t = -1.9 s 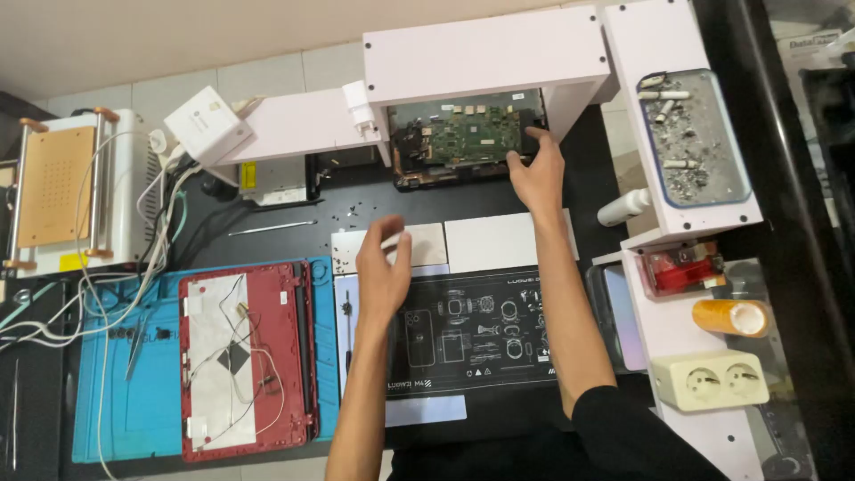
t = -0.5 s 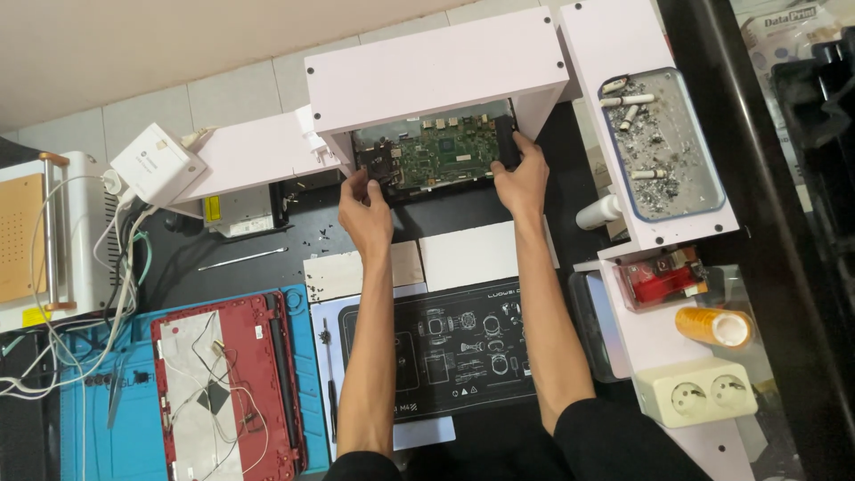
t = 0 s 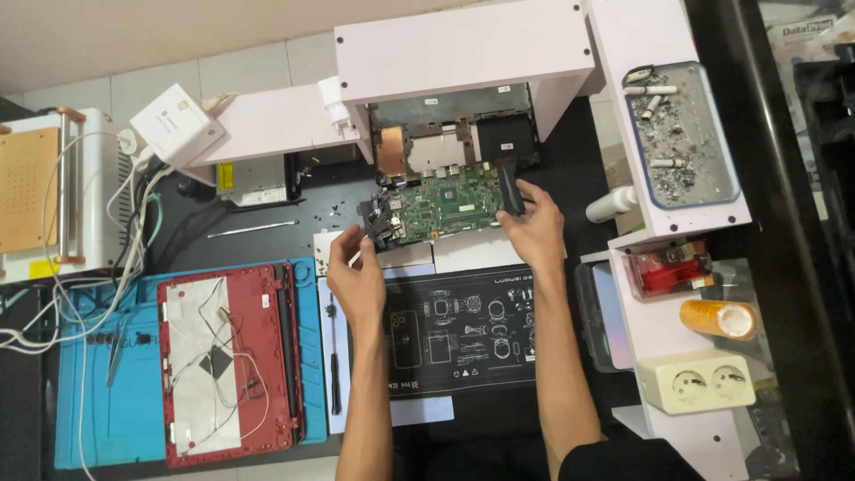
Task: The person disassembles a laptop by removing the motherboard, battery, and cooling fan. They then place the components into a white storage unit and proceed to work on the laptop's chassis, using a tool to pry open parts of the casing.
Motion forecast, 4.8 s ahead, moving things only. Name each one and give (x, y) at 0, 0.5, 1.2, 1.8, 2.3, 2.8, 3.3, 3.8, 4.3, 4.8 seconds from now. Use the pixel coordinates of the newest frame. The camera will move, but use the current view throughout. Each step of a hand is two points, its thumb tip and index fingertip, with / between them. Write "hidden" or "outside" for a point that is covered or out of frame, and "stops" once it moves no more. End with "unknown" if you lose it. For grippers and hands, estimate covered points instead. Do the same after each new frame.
green motherboard: (444, 204) (303, 278) (210, 370) (214, 360) stops
black laptop chassis frame with copper patch: (452, 131) (452, 131) (452, 131) (452, 131) (452, 131) (457, 138) (467, 148) (468, 236) (458, 271) (460, 273)
black laptop cover with silver foil patch: (438, 150) (438, 150) (438, 150) (438, 150) (438, 150) (438, 150) (438, 150) (438, 150) (438, 150) (456, 154)
left hand: (365, 241)/(356, 228) (246, 366)/(235, 355) (225, 469)/(197, 474) (222, 460)/(219, 453) (375, 217)/(368, 203) (376, 179)/(372, 174) (378, 205)/(374, 197) (371, 306)/(368, 293) (369, 331)/(363, 321) (406, 175)/(401, 157)
right hand: (502, 214)/(522, 181) (363, 253)/(360, 211) (230, 315)/(202, 293) (297, 215)/(288, 198) (527, 158)/(538, 139) (542, 155)/(555, 141) (562, 172)/(564, 154) (569, 286)/(568, 254) (558, 314)/(563, 292) (516, 168)/(540, 143)

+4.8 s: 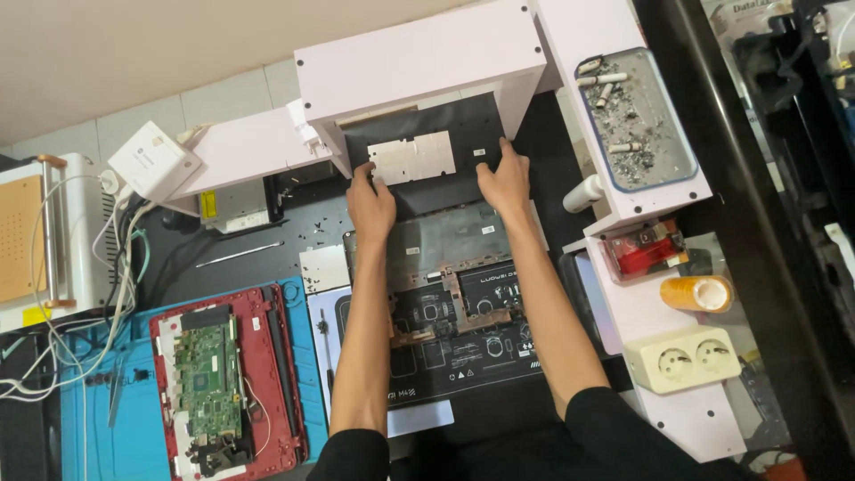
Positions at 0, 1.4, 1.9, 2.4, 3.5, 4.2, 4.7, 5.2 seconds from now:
red laptop lid: (227, 390) (227, 390) (227, 390) (219, 385) (225, 376) (230, 372) (229, 382) (230, 385)
black laptop chassis frame with copper patch: (441, 270) (440, 261) (473, 239) stops
black laptop cover with silver foil patch: (427, 155) (433, 236) (462, 216) stops
left hand: (377, 180)/(371, 163) (347, 294)/(344, 279) outside outside outside outside/(221, 471) outside/(211, 468) outside/(209, 466)
right hand: (484, 163)/(505, 137) (484, 250)/(501, 213) (236, 297)/(236, 274) (175, 309)/(212, 288) (190, 307)/(219, 288) (204, 309)/(212, 283) (212, 312)/(218, 288) (214, 312)/(231, 288)

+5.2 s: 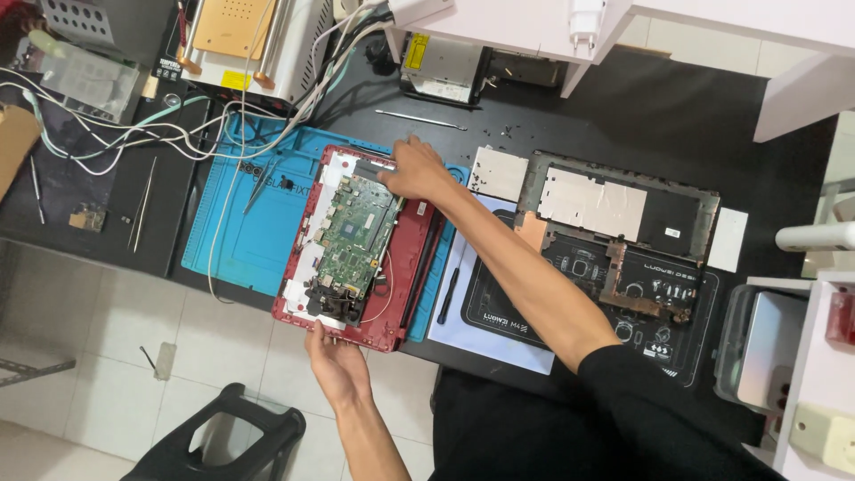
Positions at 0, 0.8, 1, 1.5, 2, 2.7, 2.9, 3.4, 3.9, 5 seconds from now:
green motherboard: (351, 240) (440, 218) (536, 224) (650, 244) (644, 246) (635, 246) (637, 245) (638, 246) (632, 256) (647, 256)
red laptop lid: (358, 250) (445, 227) (538, 231) (650, 250) (647, 251) (639, 252) (643, 251) (646, 252) (642, 261) (631, 253)
left hand: (314, 326)/(319, 309) (371, 277)/(355, 258) (448, 241)/(432, 219) (577, 202)/(557, 182) (570, 201)/(552, 185) (551, 214)/(547, 194) (550, 217)/(544, 197) (553, 227)/(545, 201) (553, 229)/(543, 204) (723, 215)/(713, 202)
right hand: (381, 177)/(401, 163) (516, 182)/(542, 165) (632, 222)/(661, 214) (736, 290)/(765, 286) (732, 293)/(756, 278) (735, 284)/(758, 253) (750, 287)/(770, 251) (754, 292)/(775, 252) (749, 312)/(779, 272) (686, 351)/(745, 309)

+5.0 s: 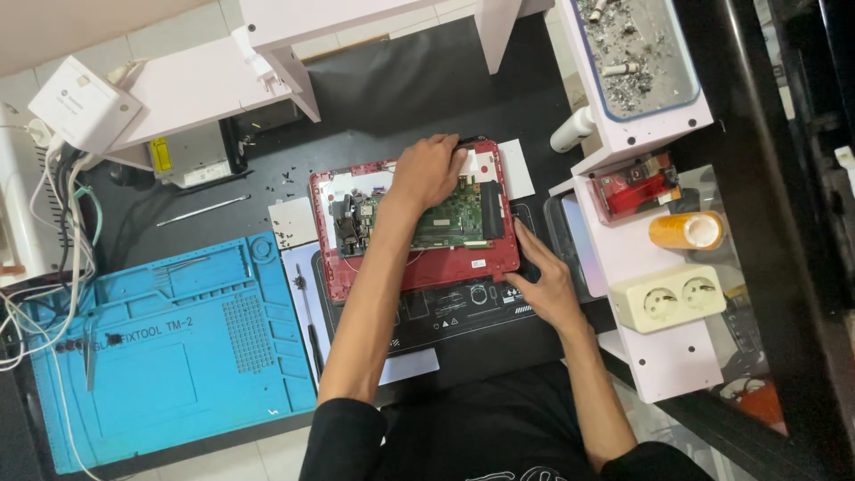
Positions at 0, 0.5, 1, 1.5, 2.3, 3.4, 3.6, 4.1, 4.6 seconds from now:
green motherboard: (434, 218) (429, 212) (417, 221) (418, 219) (307, 282) (159, 346) (167, 326) stops
red laptop lid: (417, 224) (422, 221) (409, 228) (411, 225) (291, 300) (159, 357) (169, 334) stops
black laptop chassis frame with copper patch: (470, 139) (470, 139) hidden hidden (365, 343) hidden hidden hidden hidden
left hand: (461, 153)/(455, 144) (322, 177)/(307, 159) (322, 232)/(310, 215) (321, 233)/(308, 220) (213, 368)/(209, 345) (166, 449)/(159, 455) (150, 471)/(123, 473) (336, 255)/(340, 242) outside
right hand: (504, 279)/(517, 220) (521, 234)/(530, 194) (494, 221)/(505, 178) (489, 212)/(503, 177) (365, 236)/(366, 194) (143, 276)/(149, 248) (155, 256)/(136, 222) (500, 270)/(497, 225) outside

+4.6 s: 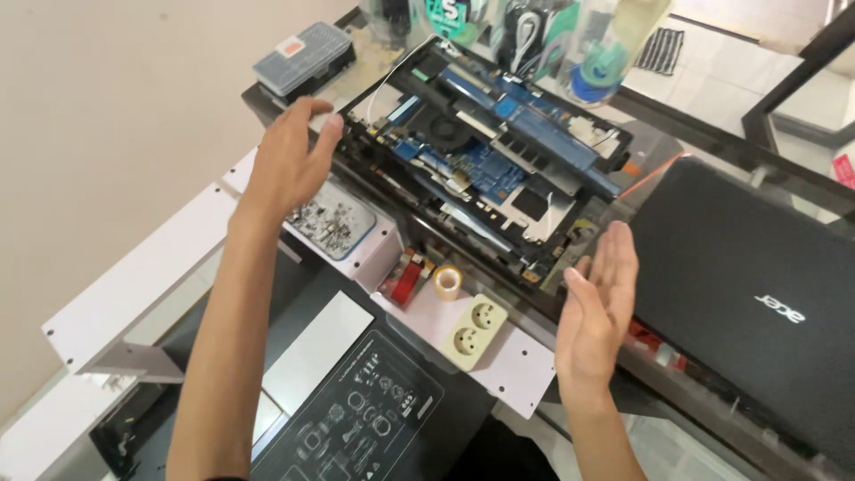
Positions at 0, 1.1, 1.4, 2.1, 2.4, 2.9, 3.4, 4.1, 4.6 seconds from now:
opened black laptop with blue board and fan: (478, 160) (476, 149) (478, 154) (401, 189) (376, 209) (376, 215) (375, 208) (354, 237) (248, 397)
left hand: (336, 119)/(326, 109) (378, 32)/(339, 55) (376, 42)/(356, 50) (251, 109)/(260, 166) (220, 135)/(234, 186) (218, 153)/(233, 198) (223, 148)/(238, 202) (181, 196)/(207, 248) outside
right hand: (574, 277)/(627, 225) (560, 218)/(584, 179) (560, 221)/(590, 182) (502, 238)/(512, 179) (477, 249)/(482, 191) (474, 260)/(475, 200) (478, 262)/(480, 201) (460, 283)/(455, 215) (361, 400)/(341, 324)

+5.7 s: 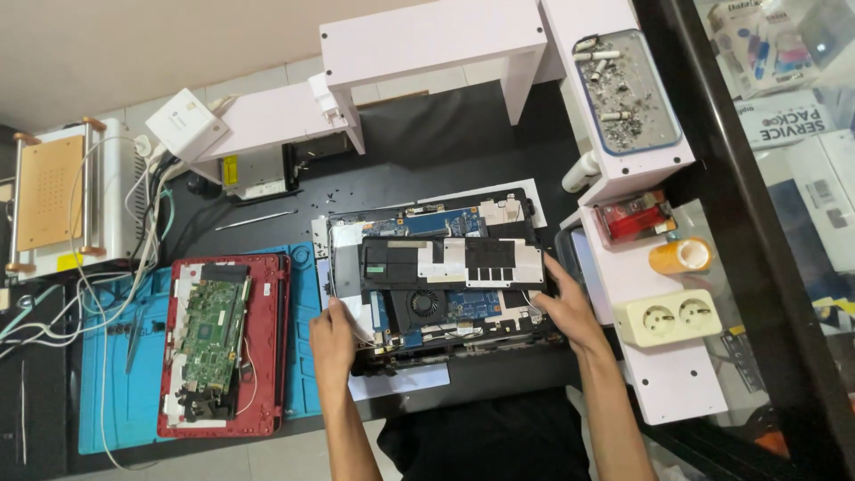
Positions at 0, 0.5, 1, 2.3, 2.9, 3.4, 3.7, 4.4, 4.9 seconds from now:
long blue-black laptop battery: outside outside outside (737, 256) (444, 168) (437, 120) (437, 112) (436, 103) (436, 103)
black and silver laptop access panel: (452, 263) (452, 263) (452, 263) (452, 263) (452, 263) (452, 263) (452, 263) (453, 263) (431, 239)
left hand: (333, 300)/(337, 310) (298, 328)/(319, 330) (458, 201)/(444, 176) (648, 211)/(667, 178) (391, 195)/(388, 179) (386, 163)/(393, 139) (390, 141)/(394, 125) (381, 233)/(370, 234) (335, 226)/(335, 232)
right hand: (534, 302)/(532, 251) (538, 295)/(559, 250) outside (816, 324)/(849, 283) (492, 186)/(486, 148) (477, 141)/(467, 104) (476, 133)/(466, 96) (483, 202)/(477, 194) (506, 223)/(504, 209)

